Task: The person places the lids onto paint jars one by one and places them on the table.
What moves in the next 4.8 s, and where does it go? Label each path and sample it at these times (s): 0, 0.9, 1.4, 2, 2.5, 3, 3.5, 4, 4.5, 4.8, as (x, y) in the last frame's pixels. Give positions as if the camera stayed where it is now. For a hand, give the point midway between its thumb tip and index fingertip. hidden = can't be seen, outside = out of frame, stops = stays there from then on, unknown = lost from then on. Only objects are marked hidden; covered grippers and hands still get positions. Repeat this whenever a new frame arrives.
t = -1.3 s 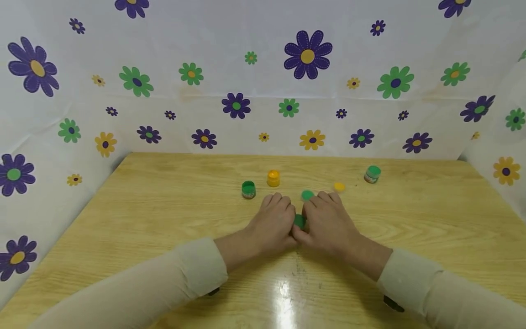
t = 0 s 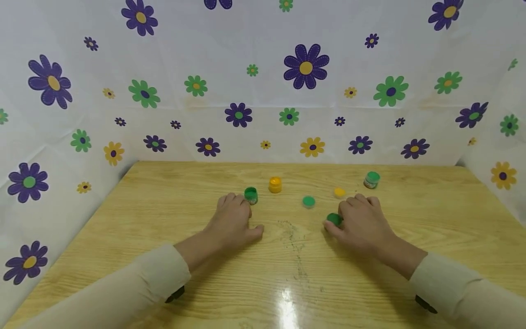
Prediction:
dark green paint jar with lid: (334, 220) (381, 197) (391, 187) stops
green paint jar: (251, 195) (251, 195) (251, 194) (256, 200) (256, 201) (255, 201) (255, 201) (256, 202) (257, 202) (271, 209)
left hand: (248, 220) (241, 204) (242, 201) (246, 205) (247, 207) (246, 207) (246, 206) (247, 207) (248, 207) (261, 215)
right hand: (324, 221) (367, 201) (376, 191) (377, 191) (355, 202) (308, 203) (303, 206) (293, 205) (300, 206) (301, 208)

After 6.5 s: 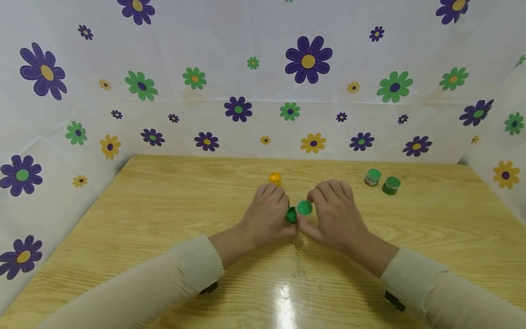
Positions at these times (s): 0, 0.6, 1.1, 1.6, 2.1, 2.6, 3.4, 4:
light green jar lid: (304, 207) (303, 209) (300, 211) (298, 212) (298, 215) stops

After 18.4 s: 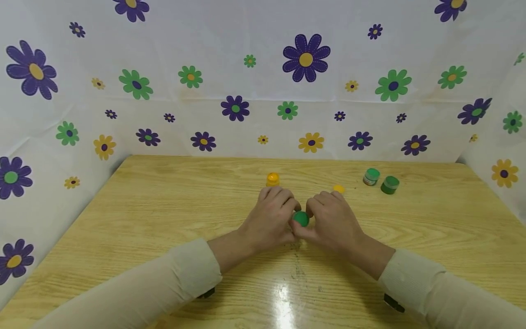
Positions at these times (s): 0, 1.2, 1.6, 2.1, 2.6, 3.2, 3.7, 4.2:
green paint jar: (300, 221) (298, 220) (296, 224) (304, 227) (362, 220) (402, 197) (416, 191) (420, 191)
light green jar lid: (301, 218) (299, 217) (296, 221) (304, 224) (363, 216) (403, 193) (419, 187) (421, 187)
left hand: (289, 219) (285, 223) (282, 223) (282, 226) (272, 217) (259, 202) (255, 194) (258, 190)
right hand: (292, 218) (287, 218) (288, 222) (297, 222) (350, 215) (388, 196) (402, 186) (352, 184)

